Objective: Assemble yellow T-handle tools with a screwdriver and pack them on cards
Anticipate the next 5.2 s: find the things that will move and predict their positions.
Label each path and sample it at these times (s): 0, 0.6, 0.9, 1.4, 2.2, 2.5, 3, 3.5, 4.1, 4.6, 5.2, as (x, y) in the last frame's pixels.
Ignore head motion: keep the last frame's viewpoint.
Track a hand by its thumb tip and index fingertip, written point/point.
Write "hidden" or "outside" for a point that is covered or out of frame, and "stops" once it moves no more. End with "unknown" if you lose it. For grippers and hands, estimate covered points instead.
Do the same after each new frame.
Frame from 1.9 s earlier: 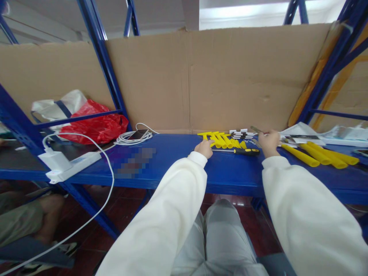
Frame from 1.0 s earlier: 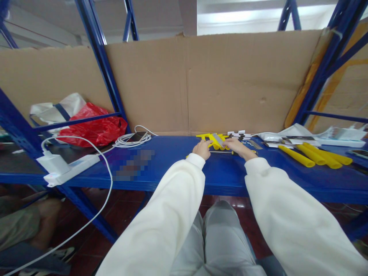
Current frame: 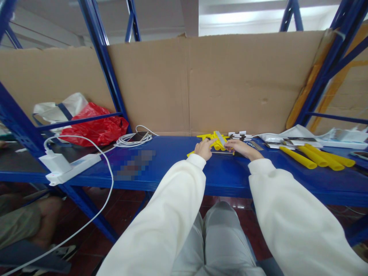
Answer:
metal scraper blade: (221, 140) (220, 140) (221, 141) (222, 143) (223, 144) (224, 144) (224, 144) (229, 146) (227, 146) (223, 142) (223, 142)
left hand: (209, 148)/(216, 139) (208, 150)/(219, 143) (209, 151)/(220, 142) (210, 151)/(220, 143) (212, 149)/(220, 143) (213, 149)/(221, 143) (213, 149)/(222, 144) (215, 149)/(227, 143) (214, 150)/(225, 144) (213, 147)/(220, 141) (213, 147)/(220, 142)
right hand: (221, 145)/(225, 148) (220, 145)/(225, 149) (220, 145)/(224, 148) (219, 144)/(224, 148) (219, 141)/(223, 145) (220, 140)/(226, 144) (220, 140)/(226, 144) (220, 137)/(227, 141) (219, 136)/(225, 142) (222, 136)/(229, 142) (241, 145)/(240, 145)

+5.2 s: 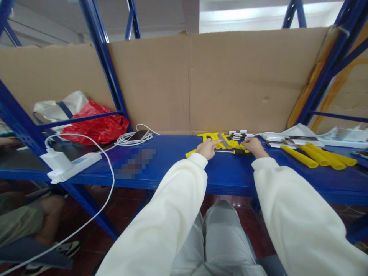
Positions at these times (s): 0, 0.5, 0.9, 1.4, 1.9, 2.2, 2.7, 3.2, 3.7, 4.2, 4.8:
yellow blade clamp plate: (243, 146) (243, 146) (243, 146) (244, 140) (245, 134) (240, 138) (232, 138) (227, 141) (222, 145) stops

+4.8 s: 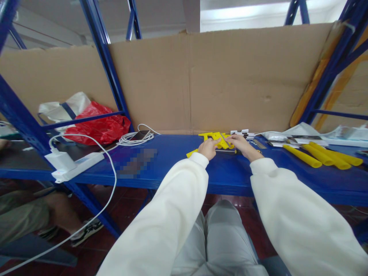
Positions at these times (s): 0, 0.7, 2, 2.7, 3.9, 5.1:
left hand: (214, 146)/(220, 140) (213, 147)/(221, 140) (214, 147)/(222, 141) (218, 151)/(225, 145) stops
right hand: (221, 139)/(225, 141) (220, 143)/(224, 144) (235, 134)/(235, 135) (254, 144)/(252, 144) (233, 133)/(231, 135) (254, 143)/(253, 144)

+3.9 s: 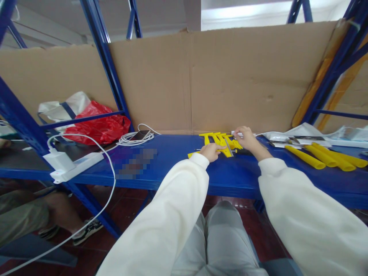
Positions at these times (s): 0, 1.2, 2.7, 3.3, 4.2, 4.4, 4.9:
right hand: (234, 134)/(232, 135) (255, 143)/(255, 144) (250, 147)/(252, 146) (224, 140)/(226, 141) (225, 138)/(224, 136) (224, 141)/(224, 142) (221, 143)/(223, 146)

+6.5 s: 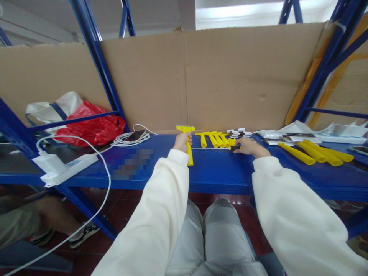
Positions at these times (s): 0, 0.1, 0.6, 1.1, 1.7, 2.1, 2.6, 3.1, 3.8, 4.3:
yellow T-shaped scraper handle: (188, 145) (188, 147) (189, 151) (190, 150) (189, 150) (189, 149) (194, 151) (196, 152) stops
yellow blade clamp plate: (186, 130) (186, 133) (188, 140) (190, 140) (189, 139) (186, 136) (193, 137) (200, 139) stops
black and yellow screwdriver: (232, 149) (232, 146) (238, 136) (239, 135) (241, 136) (238, 144) (231, 149) stops
left hand: (191, 133)/(189, 132) (192, 137)/(190, 134) (193, 144)/(195, 141) (195, 144)/(195, 141) (195, 143)/(195, 140) (194, 140)/(192, 137) (199, 141)/(198, 139) (205, 144)/(204, 141) stops
right hand: (234, 151)/(234, 148) (235, 148)/(234, 145) (243, 137)/(238, 135) (244, 135)/(240, 132) (244, 138)/(242, 135) (242, 146)/(239, 145) (244, 141)/(243, 142) unknown

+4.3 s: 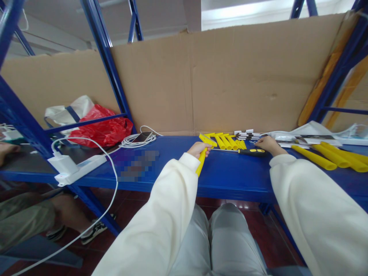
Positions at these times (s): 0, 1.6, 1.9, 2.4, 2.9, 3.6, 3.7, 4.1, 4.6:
right hand: (253, 145)/(254, 147) (252, 147)/(255, 149) (247, 140)/(248, 139) (215, 145)/(219, 140) (215, 145)/(218, 140) (213, 142)/(219, 139) (214, 141)/(218, 139) (216, 137)/(221, 138) (247, 157)/(251, 152)

